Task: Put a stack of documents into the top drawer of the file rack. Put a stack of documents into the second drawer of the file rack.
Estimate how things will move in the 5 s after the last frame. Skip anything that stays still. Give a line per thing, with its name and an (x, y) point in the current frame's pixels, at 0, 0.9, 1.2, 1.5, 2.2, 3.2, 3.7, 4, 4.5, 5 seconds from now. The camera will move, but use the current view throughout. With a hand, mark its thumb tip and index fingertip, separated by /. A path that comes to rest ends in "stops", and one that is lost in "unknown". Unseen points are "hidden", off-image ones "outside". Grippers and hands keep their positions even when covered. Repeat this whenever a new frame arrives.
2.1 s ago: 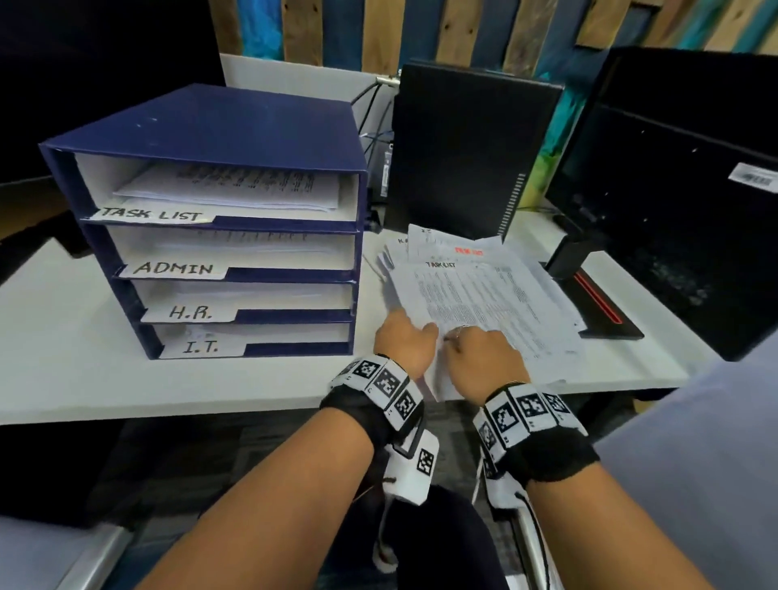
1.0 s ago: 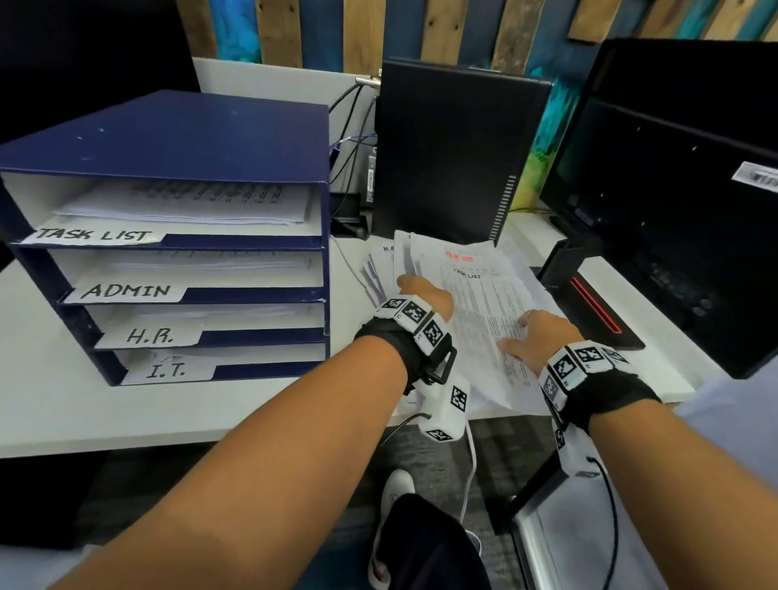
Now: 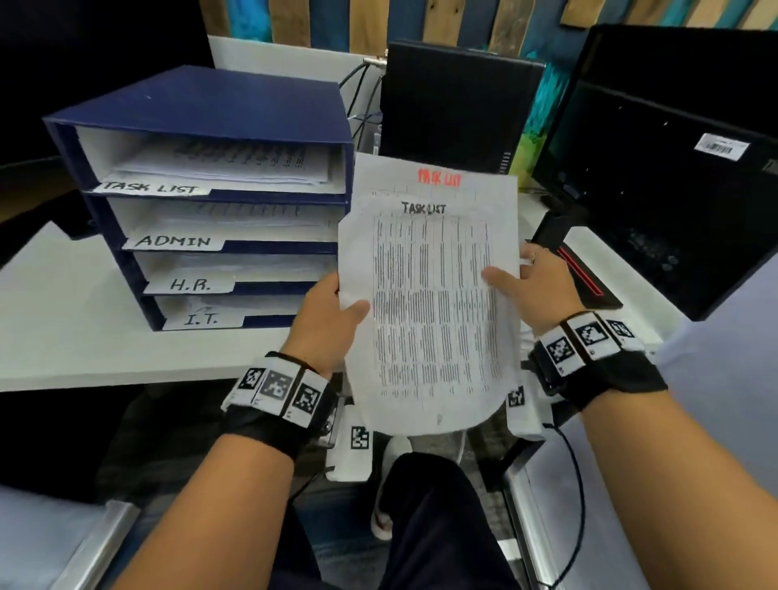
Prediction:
task list papers with black and red headings: (430, 298) (252, 302) (243, 221) (235, 193) (235, 168) (228, 162) stops
printed sheet headed I.T.: hidden (441, 251) (441, 251) (441, 251) (441, 251) (450, 254) (461, 257) (477, 232) (484, 215) (347, 330)
left hand: (366, 300)/(367, 280) (133, 264)/(150, 293) (139, 254)/(150, 256) (121, 219)/(144, 220) (125, 149)/(118, 143) (411, 276)/(418, 270) (418, 266)/(409, 262) (449, 265)/(457, 254) (422, 244)/(433, 225) (265, 314)/(274, 308)
right hand: (484, 270)/(496, 255) (340, 330)/(327, 330) (328, 243)/(319, 255) (315, 214)/(319, 228) (315, 178)/(318, 156) (455, 290)/(461, 298) (454, 300)/(465, 298) (458, 300)/(471, 309) (490, 240)/(542, 212) (401, 326)/(402, 307)

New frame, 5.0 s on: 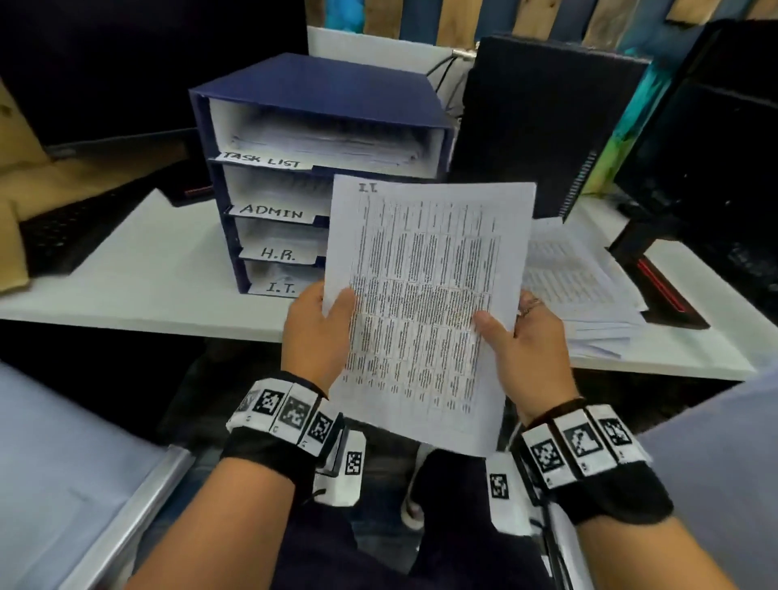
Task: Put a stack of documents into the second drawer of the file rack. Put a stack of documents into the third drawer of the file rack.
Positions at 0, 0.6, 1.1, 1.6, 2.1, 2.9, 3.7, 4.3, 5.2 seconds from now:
printed sheet headed I.T.: (425, 310) (316, 351) (315, 290) (334, 280) (337, 280) hidden hidden hidden hidden
papers headed H.R.: (562, 268) (562, 268) (562, 268) (562, 268) (562, 268) (537, 272) (538, 272) (530, 277) (529, 294)
left hand: (347, 286)/(354, 283) (243, 330)/(253, 350) (249, 308)/(259, 311) (273, 280)/(285, 280) (309, 288)/(319, 279) (504, 277)/(494, 261) (498, 262)/(487, 258) (491, 260)/(474, 248) (483, 275)/(486, 250)
right hand: (477, 313)/(479, 295) (380, 380)/(376, 371) (384, 289)/(385, 297) (383, 300)/(394, 280) (361, 307)/(365, 298) (531, 281)/(537, 288) (541, 287)/(547, 277) (538, 299)/(544, 294) (551, 296)/(579, 283)

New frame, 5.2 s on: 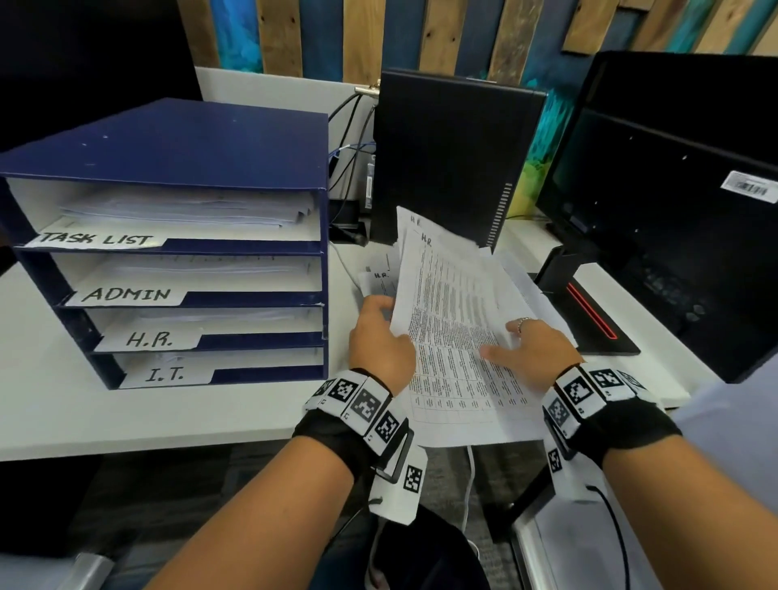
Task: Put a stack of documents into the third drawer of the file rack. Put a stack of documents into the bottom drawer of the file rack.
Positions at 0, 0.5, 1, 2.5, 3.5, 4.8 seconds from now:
papers headed H.R.: (464, 335) (469, 335) (481, 334) (208, 487) (212, 324) hidden
printed sheet headed H.R.: (379, 282) (379, 282) (379, 282) (379, 282) (379, 282) (439, 336)
left hand: (401, 334)/(401, 306) (400, 306)/(405, 301) (398, 304)/(395, 305) (109, 419)/(107, 459) (125, 321)/(136, 320) (384, 346)/(379, 339)
right hand: (478, 347)/(509, 325) (523, 313)/(532, 299) (556, 294)/(558, 293) (311, 390)/(303, 391) (293, 341)/(298, 323) (441, 355)/(445, 360)

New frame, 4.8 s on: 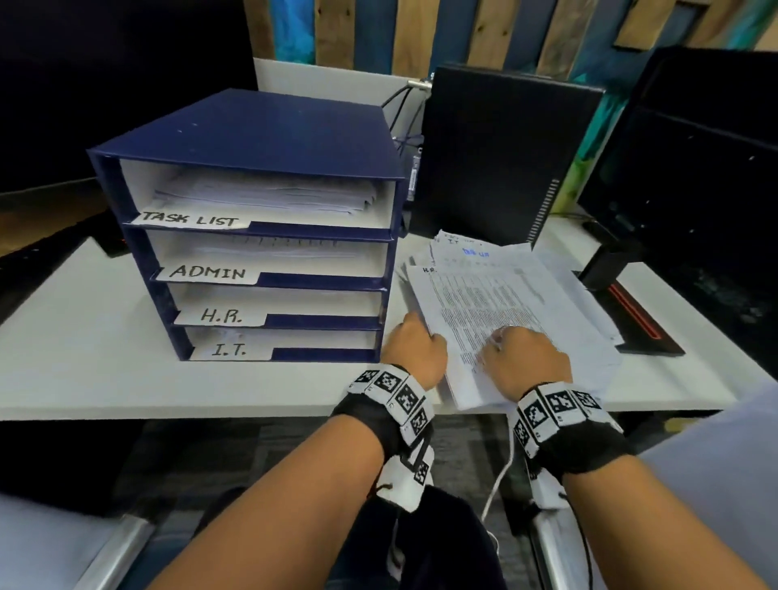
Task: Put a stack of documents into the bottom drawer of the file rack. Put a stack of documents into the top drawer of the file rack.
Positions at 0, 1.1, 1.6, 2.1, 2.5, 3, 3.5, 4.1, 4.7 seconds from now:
printed sheet headed H.R.: (489, 326) (426, 358) (289, 423) (284, 321) (305, 303) (300, 300) hidden hidden hidden
task list papers with blue heading: (484, 257) (484, 257) (484, 257) (484, 257) (484, 257) (484, 257) (484, 257) (509, 316) (513, 327)
left hand: (436, 333)/(429, 326) (336, 341)/(347, 344) (178, 395)/(166, 441) (189, 334)/(205, 344) (219, 291)/(228, 301) (271, 308)/(268, 321) (415, 341)/(435, 348) (479, 319)/(468, 317) (478, 318)/(462, 317)
right hand: (492, 344)/(494, 349) (503, 337)/(511, 323) (353, 401)/(357, 389) (347, 318)/(344, 320) (355, 336)/(356, 317) (298, 324)/(318, 298) (473, 309)/(466, 304) (521, 347)/(527, 354) (523, 360)/(526, 364)

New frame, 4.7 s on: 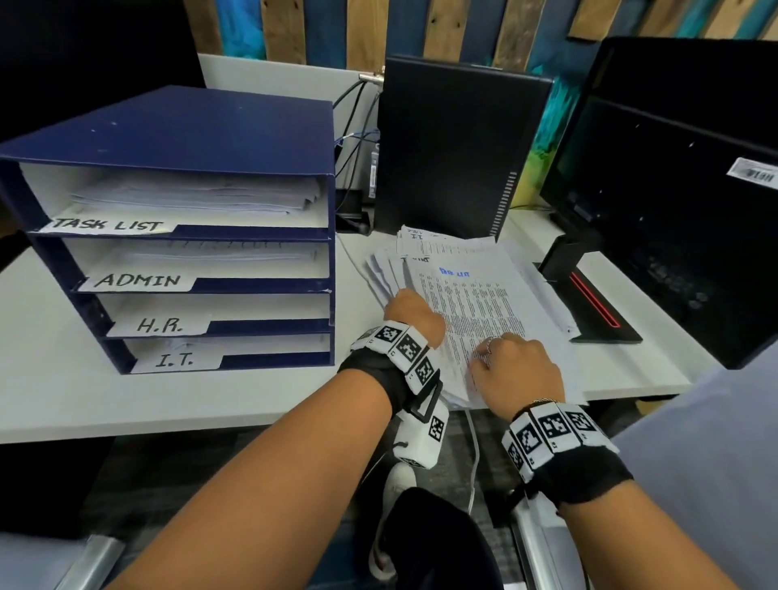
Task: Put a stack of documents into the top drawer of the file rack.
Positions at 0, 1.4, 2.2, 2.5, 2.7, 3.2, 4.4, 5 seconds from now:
task list papers with blue heading: (474, 322) (479, 344) (468, 340) (464, 337) (462, 326) (456, 335) (205, 316) (199, 219)
left hand: (433, 315)/(419, 315) (413, 310)/(418, 332) (411, 321)/(408, 342) (409, 337)/(411, 328) (407, 340)/(406, 320) (379, 313)/(388, 304) (55, 252)/(87, 294) (57, 256)/(98, 256)
right hand: (477, 356)/(482, 359) (491, 360)/(529, 334) (539, 339)/(546, 318) (518, 345)/(532, 329) (524, 329)/(539, 325) (538, 312)/(534, 309) (297, 362)/(281, 364) (299, 208)/(294, 218)

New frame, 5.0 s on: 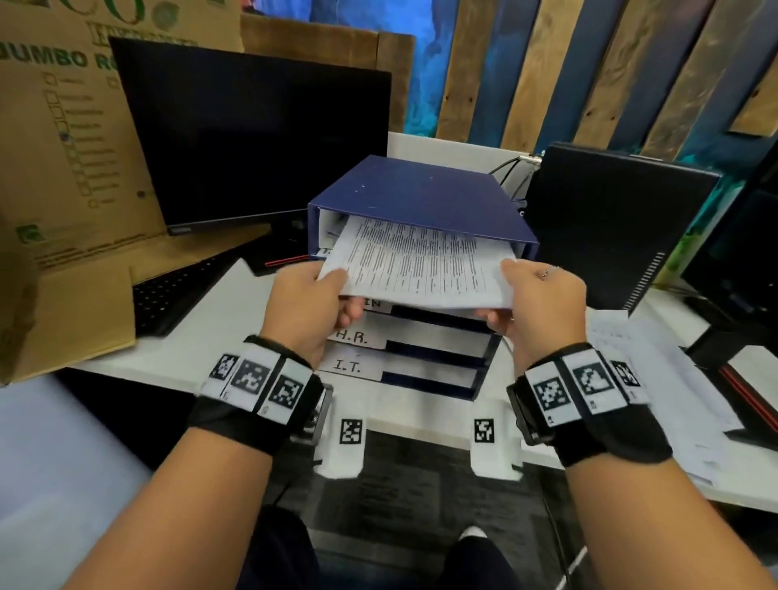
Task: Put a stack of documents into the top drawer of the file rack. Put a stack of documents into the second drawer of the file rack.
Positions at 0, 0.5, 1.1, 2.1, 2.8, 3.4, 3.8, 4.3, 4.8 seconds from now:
task list papers with blue heading: (419, 262) (419, 246) (420, 239) (415, 239) (415, 239) hidden hidden hidden hidden
task list sheet with black heading: (614, 347) (614, 347) (614, 347) (616, 382) (607, 365) (459, 373) (423, 349) (425, 303) (444, 246)
left hand: (337, 275)/(358, 278) (349, 247)/(356, 240) (404, 259)/(396, 271) (545, 378)/(533, 365) (504, 368)/(506, 360) (348, 337)/(364, 344) (330, 314)/(347, 320) (344, 260)/(344, 291) (355, 232)/(349, 226)
right hand: (505, 265)/(501, 272) (463, 287)/(456, 270) (435, 280)/(447, 276) (583, 406)/(594, 411) (649, 373)/(714, 356) (516, 372)/(511, 359) (483, 390)/(475, 387) (492, 344)/(483, 337) (499, 285)/(515, 274)

